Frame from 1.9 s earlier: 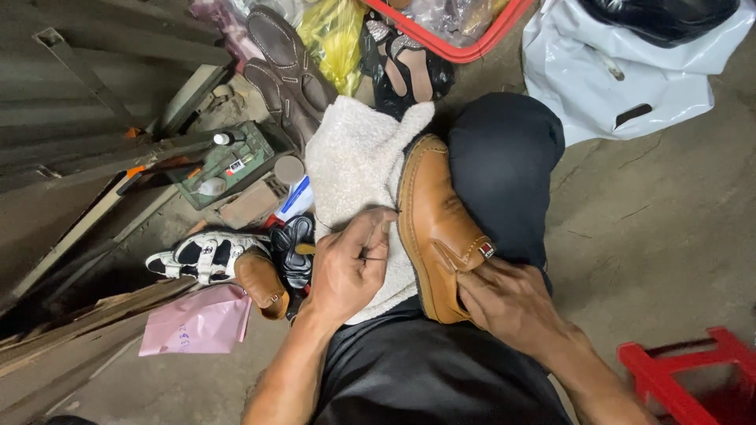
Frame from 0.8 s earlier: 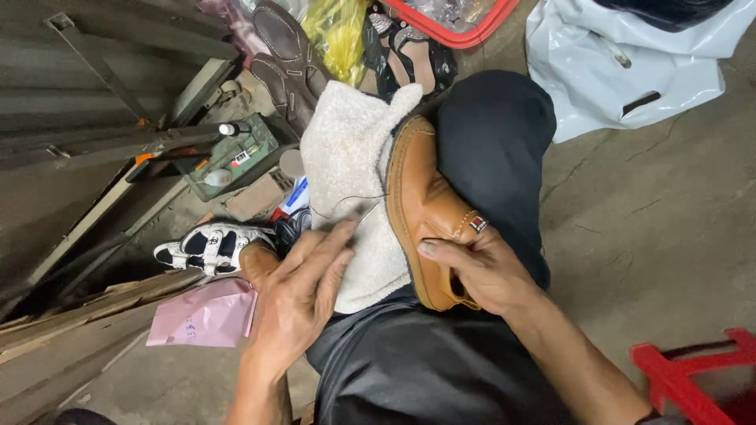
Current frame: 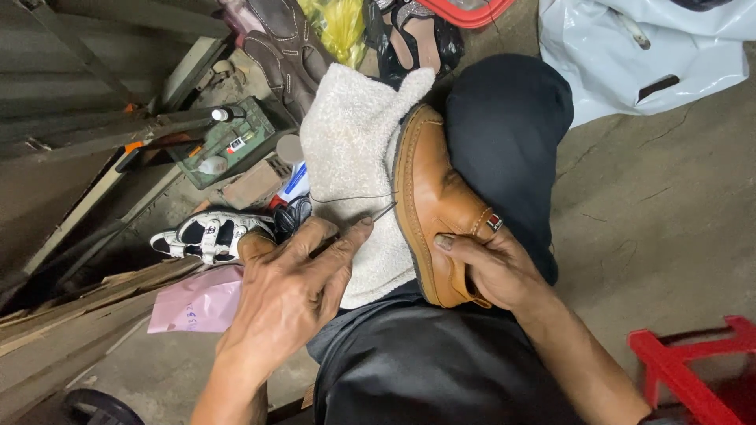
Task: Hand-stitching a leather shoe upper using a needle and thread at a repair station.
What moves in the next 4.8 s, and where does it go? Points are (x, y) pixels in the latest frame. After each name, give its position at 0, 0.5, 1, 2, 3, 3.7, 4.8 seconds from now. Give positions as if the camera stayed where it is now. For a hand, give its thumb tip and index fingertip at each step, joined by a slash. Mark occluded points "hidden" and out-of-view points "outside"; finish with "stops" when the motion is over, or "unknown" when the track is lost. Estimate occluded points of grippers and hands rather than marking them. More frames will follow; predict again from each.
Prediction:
stitching awl with wooden handle: (335, 241) (360, 207) (367, 208) (321, 210) (334, 204) (343, 199) (320, 226)
dark stitching thread: (352, 198) (352, 198) (357, 200) (367, 203) (380, 194) (385, 195) (373, 202)
left hand: (344, 260)/(369, 222) (316, 243)/(379, 208) (377, 228)/(397, 211) (334, 225)/(354, 212) (356, 207)/(368, 220) (366, 207)/(372, 220) (371, 240)/(324, 238)
right hand: (441, 243)/(432, 238) (428, 239)/(415, 227) (430, 237)/(414, 226) (505, 257)/(508, 238) (442, 228)/(425, 240) (435, 233)/(427, 238) (539, 298)/(518, 280)

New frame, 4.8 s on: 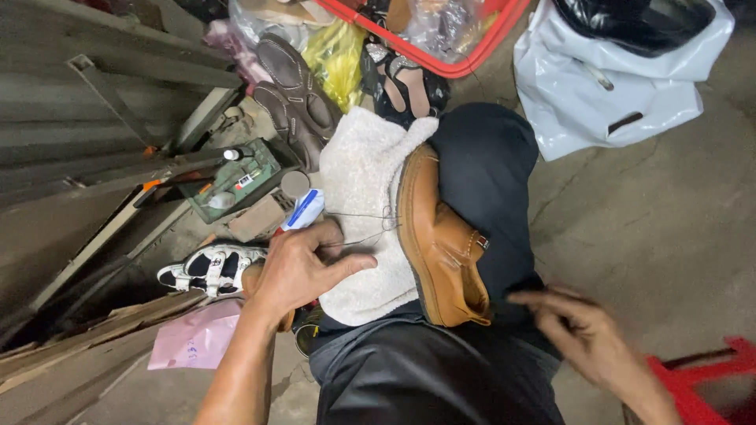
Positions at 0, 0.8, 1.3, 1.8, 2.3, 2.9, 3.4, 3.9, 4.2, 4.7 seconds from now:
stitching awl with wooden handle: (324, 249) (341, 261) (289, 360) (272, 307) (311, 300) (340, 279) (72, 392) (198, 290) (355, 277) (352, 272)
dark stitching thread: (372, 227) (382, 230) (364, 265) (359, 239) (362, 221) (377, 229) (361, 229) (360, 240) (388, 231) (392, 228)
left hand: (371, 260)/(328, 260) (381, 249)/(383, 244) (326, 329)/(297, 367) (301, 270)/(308, 269) (325, 312)/(326, 299) (375, 262)/(377, 260) outside/(21, 404) (217, 283)/(199, 279) (384, 253)/(380, 222) (385, 250)/(392, 233)
right hand: (530, 310)/(509, 294) (403, 249)/(389, 205) (395, 248)/(386, 203) (493, 301)/(492, 280) (466, 287)/(466, 277) (566, 316)/(571, 325) (467, 283)/(467, 280) (541, 302)/(560, 331) (529, 306)/(517, 314) (463, 285)/(440, 262)

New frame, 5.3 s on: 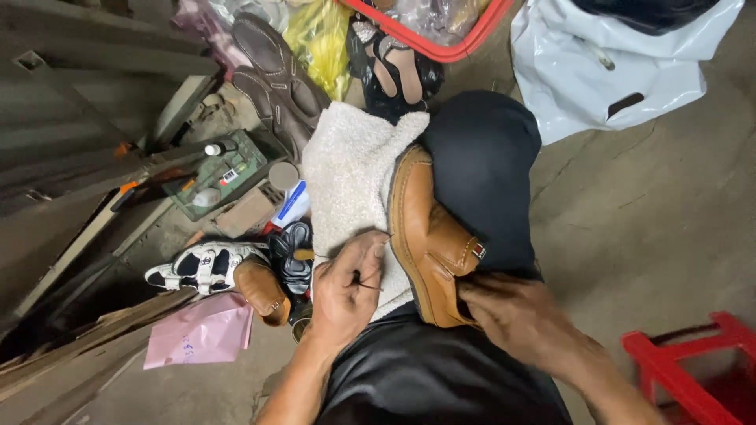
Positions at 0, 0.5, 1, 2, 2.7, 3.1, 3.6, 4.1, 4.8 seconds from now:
tan leather slip-on shoe: (430, 238) (430, 239) (429, 235) (434, 225) (427, 245) (427, 245) (422, 241) (423, 236) (417, 226)
stitching awl with wooden handle: (347, 276) (328, 289) (345, 278) (370, 224) (318, 245) (328, 253) (330, 258) (333, 239) (339, 238)
dark stitching thread: (385, 235) (368, 242) (368, 242) hidden (372, 234) (387, 263) (367, 231) (377, 228) (388, 238)
left hand: (380, 255)/(383, 238) (348, 303)/(339, 266) (353, 297)/(371, 263) (377, 250)/(397, 232) (342, 261)/(353, 249) (359, 266)/(366, 250) (365, 263)/(375, 259) (359, 244)/(371, 241) (361, 245)/(369, 252)
right hand: (471, 300)/(461, 294) (428, 280)/(415, 252) (428, 269)/(433, 282) (423, 255)/(426, 282) (542, 292)/(543, 276) (528, 355)/(515, 347) (443, 268)/(441, 289) (433, 261)/(413, 256) (439, 271)/(434, 266)

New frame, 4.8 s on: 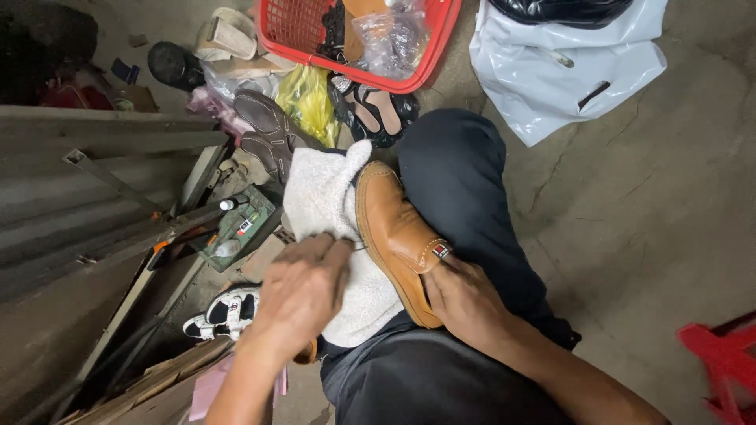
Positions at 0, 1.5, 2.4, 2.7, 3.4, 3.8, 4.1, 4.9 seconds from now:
tan leather slip-on shoe: (398, 237) (395, 250) (404, 250) (408, 251) (402, 251) (402, 251) (402, 251) (395, 251)
stitching awl with wooden handle: (319, 254) (312, 281) (284, 319) (320, 402) (314, 307) (320, 300) (279, 337) (288, 307)
dark stitching thread: (357, 246) (353, 251) (335, 261) (326, 266) (343, 255) (367, 261) (349, 268) (335, 215)
left hand: (339, 257)/(348, 263) (340, 265)/(342, 254) (302, 296)/(299, 293) (359, 394)/(366, 392) (333, 279)/(301, 241) (353, 271)/(352, 262) (303, 338)/(301, 346) (314, 276)/(279, 243)
right hand: (427, 276)/(422, 273) (369, 275)/(351, 235) (462, 292)/(456, 246) (464, 302)/(460, 280) (488, 311)/(470, 304) (541, 306)/(538, 304) (577, 286)/(563, 254) (439, 279)/(455, 291)

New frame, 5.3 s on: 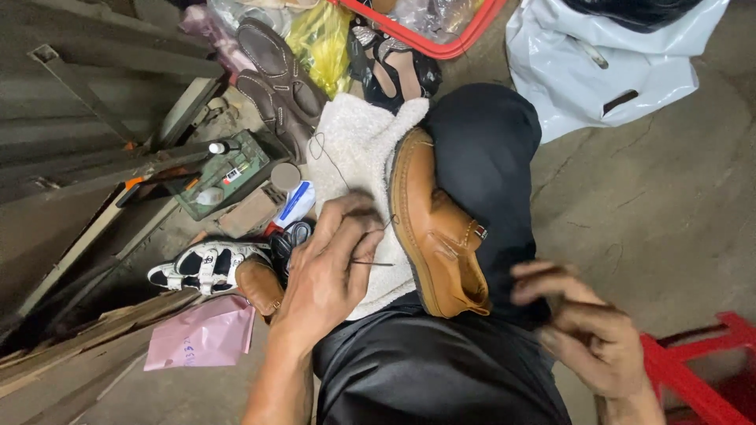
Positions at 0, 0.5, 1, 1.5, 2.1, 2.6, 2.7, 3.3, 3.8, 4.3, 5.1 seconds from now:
tan leather slip-on shoe: (433, 226) (432, 224) (433, 227) (428, 224) (431, 217) (429, 217) (430, 218) (426, 208) (427, 223) stops
stitching awl with wooden handle: (348, 261) (350, 271) (355, 269) (336, 261) (354, 262) (348, 262) (348, 258) (363, 225) (342, 237) (334, 246) (339, 236)
dark stitching thread: (334, 166) (338, 185) (340, 183) (344, 186) (344, 186) (344, 186) (344, 186) (344, 186) (371, 186) (373, 228) (337, 193)
left hand: (376, 236)/(378, 228) (378, 245)/(385, 228) (384, 241)/(387, 233) (356, 279)/(353, 246) (365, 281)/(379, 249) (358, 283)/(375, 248) (354, 277)/(377, 237) (383, 240)/(401, 230) (366, 242)/(370, 233) (361, 247)/(365, 234) (364, 240)/(370, 248)
right hand: (548, 331)/(554, 341) (466, 275)/(450, 257) (481, 289)/(468, 294) (414, 273)/(412, 241) (422, 259)/(436, 272) (421, 260)/(423, 266) (420, 259)/(411, 249) (423, 252)/(417, 249) (542, 272)/(545, 259) (525, 368)/(513, 365) (434, 238)/(419, 249)

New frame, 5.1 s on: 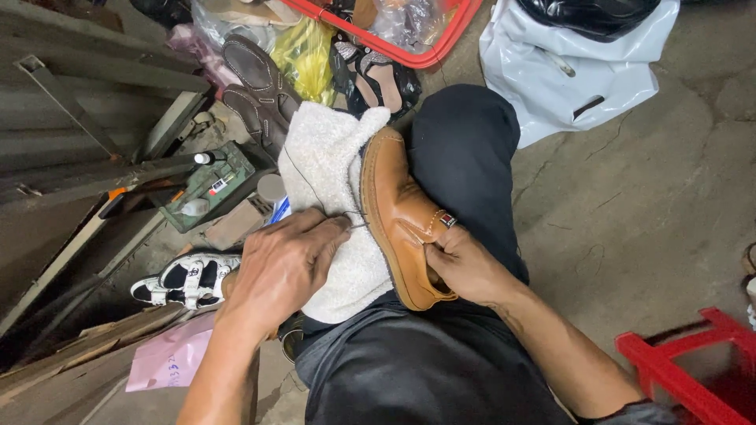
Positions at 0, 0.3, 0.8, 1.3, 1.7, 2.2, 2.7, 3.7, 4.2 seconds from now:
stitching awl with wooden handle: (314, 233) (313, 230) (262, 243) (301, 268) (281, 253) (310, 286) (278, 299) (282, 291) (309, 394)
dark stitching thread: (313, 192) (308, 184) (334, 226) (337, 213) (335, 219) (338, 230) (336, 234) (339, 232) (333, 230)
left hand: (339, 235)/(346, 244) (336, 241)/(341, 246) (324, 246)/(264, 252) (350, 282)/(318, 279) (316, 234)/(320, 201) (345, 266)/(319, 296) (306, 272)/(294, 293) (305, 268)/(287, 251) (362, 382)/(368, 379)
right hand: (409, 233)/(396, 245) (415, 246)/(404, 253) (431, 264)/(414, 242) (505, 277)/(481, 262) (383, 255)/(379, 220) (378, 243)/(356, 200) (445, 271)/(447, 217) (441, 276)/(446, 274) (443, 278)/(448, 286)

